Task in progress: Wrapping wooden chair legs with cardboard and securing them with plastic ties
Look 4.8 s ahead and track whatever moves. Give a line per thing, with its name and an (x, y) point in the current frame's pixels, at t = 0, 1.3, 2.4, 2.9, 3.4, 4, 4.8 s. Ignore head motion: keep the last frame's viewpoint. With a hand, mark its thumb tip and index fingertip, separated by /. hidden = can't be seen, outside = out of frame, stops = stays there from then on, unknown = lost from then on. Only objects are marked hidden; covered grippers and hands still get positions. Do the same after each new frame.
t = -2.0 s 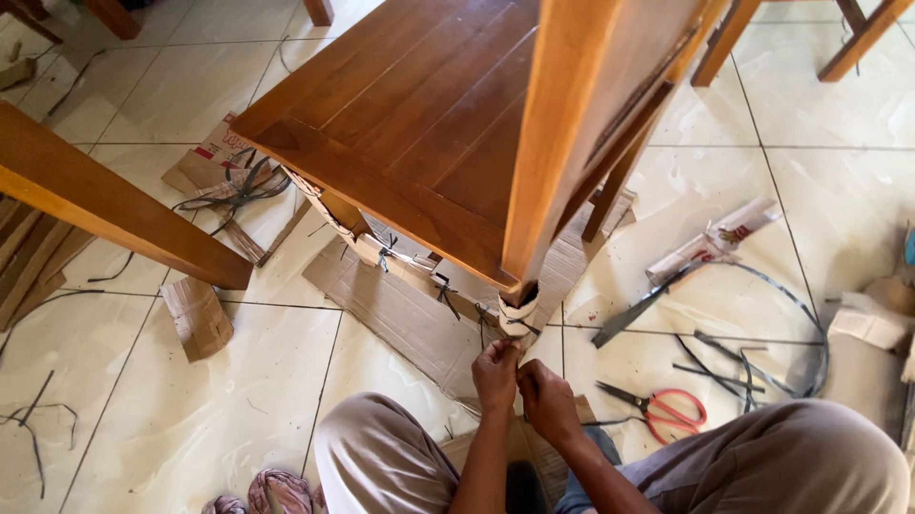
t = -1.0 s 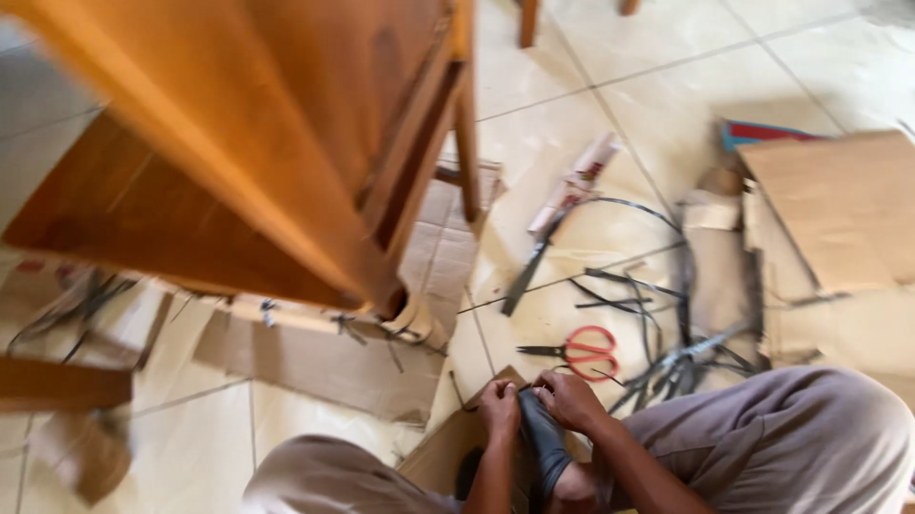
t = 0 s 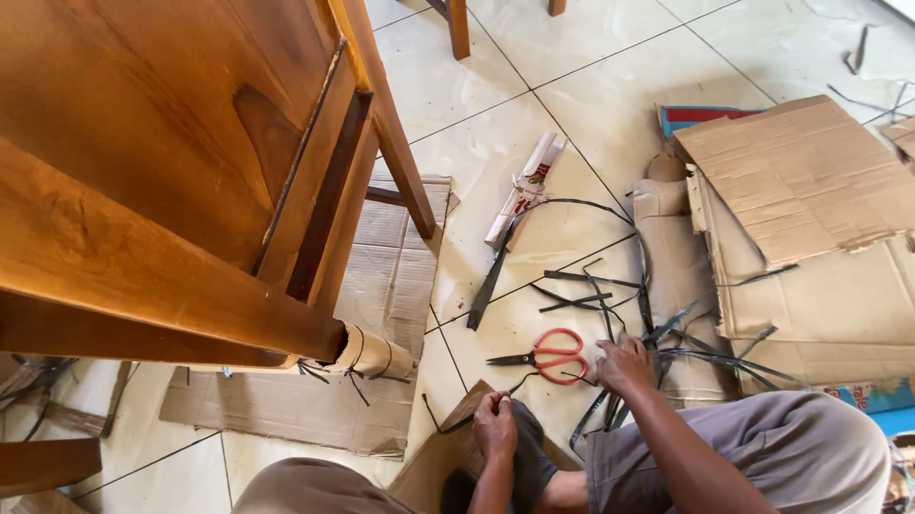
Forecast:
black plastic tie strip: (629, 347) (485, 391) (414, 367) (396, 364) (399, 369) (406, 362) (410, 368)
left hand: (505, 400)/(508, 397) (444, 370)/(465, 359) (387, 389)/(369, 374) (379, 378)/(373, 362) (378, 377)/(380, 366) (409, 382)/(371, 359) (412, 374)/(371, 358)
right hand: (600, 359)/(600, 342) (526, 412)/(519, 380) (430, 379)/(432, 351) (388, 377)/(401, 358) (389, 379)/(405, 368) (409, 370)/(409, 366) (417, 361)/(412, 355)

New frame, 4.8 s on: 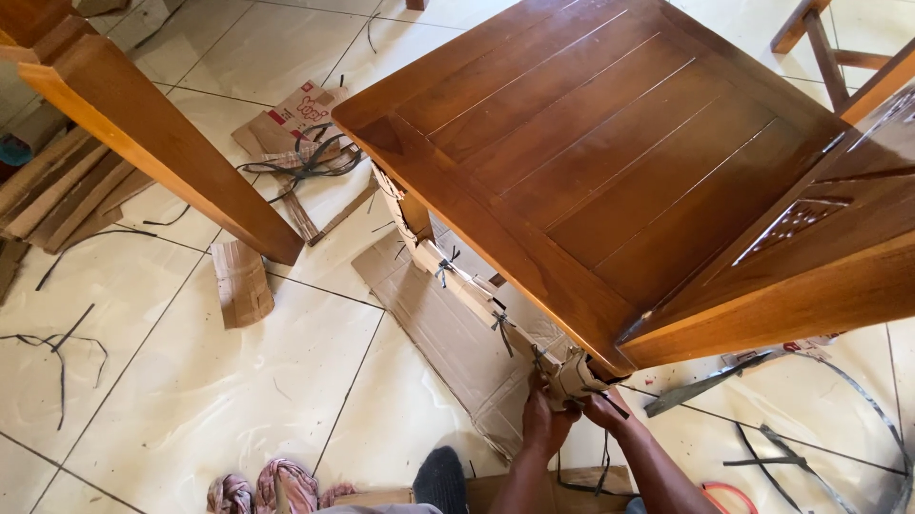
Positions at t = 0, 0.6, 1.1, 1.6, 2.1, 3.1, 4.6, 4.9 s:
left hand: (572, 408)/(544, 363) (575, 401)/(554, 369) (567, 406)/(547, 366) (554, 394)/(532, 359) (549, 388)/(544, 377) (553, 403)/(554, 397) (563, 429)/(565, 424) (553, 429)/(558, 428)
right hand: (573, 396)/(567, 385) (588, 389)/(602, 378) (579, 379)/(574, 363) (610, 401)/(594, 377) (580, 402)/(579, 396) (581, 420)/(578, 422) (567, 409)/(561, 407) (568, 421)/(564, 419)

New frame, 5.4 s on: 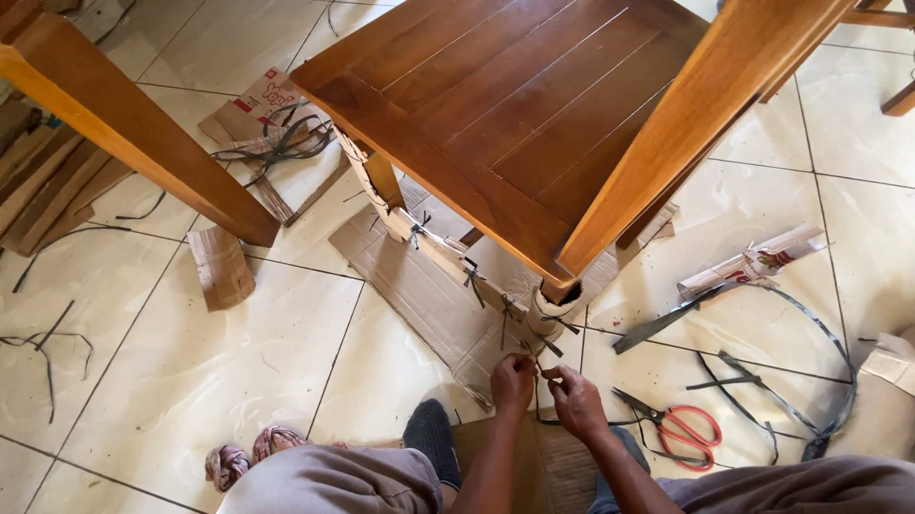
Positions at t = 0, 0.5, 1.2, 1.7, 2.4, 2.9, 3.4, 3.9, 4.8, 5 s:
black plastic tie strip: (539, 366) (542, 361) (541, 357) (538, 352) (538, 353) (540, 357) (541, 358) (535, 350) (538, 338) (537, 343)
left hand: (531, 360)/(532, 367) (531, 361)/(532, 367) (531, 371)/(533, 370) (527, 362)/(532, 362) (528, 355)/(532, 353) (531, 359)/(538, 356) (532, 361)/(534, 362) (511, 355)/(512, 352) (524, 343)/(523, 344) (528, 349)/(539, 352)
right hand: (551, 385)/(546, 378) (545, 378)/(540, 365) (550, 373)/(541, 357) (540, 362)/(536, 360) (541, 360)/(540, 357) (537, 362)/(534, 361) (527, 359)/(524, 360) (547, 354)/(548, 356) (567, 327)/(565, 327) (560, 323)/(560, 318)

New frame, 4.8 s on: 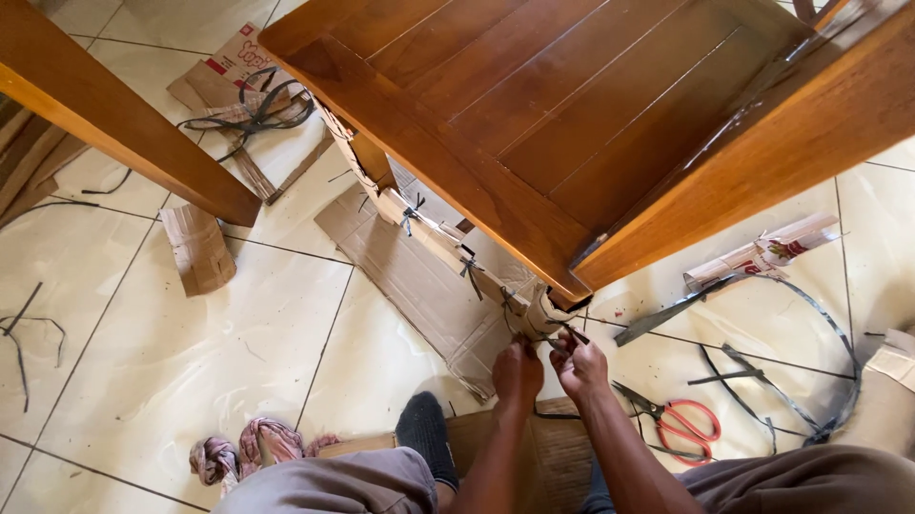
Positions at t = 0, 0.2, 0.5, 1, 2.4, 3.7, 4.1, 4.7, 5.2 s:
left hand: (529, 344)/(527, 343) (532, 348)/(542, 350) (543, 363)/(551, 363) (529, 346)/(540, 342) (534, 359)/(536, 354) (517, 344)/(525, 342) (530, 347)/(528, 348) stops
right hand: (574, 327)/(572, 327) (566, 320)/(566, 315) (547, 297)/(557, 296) (573, 330)/(573, 325) (544, 353)/(545, 350) (537, 352)/(534, 349) (544, 354)/(541, 351) stops

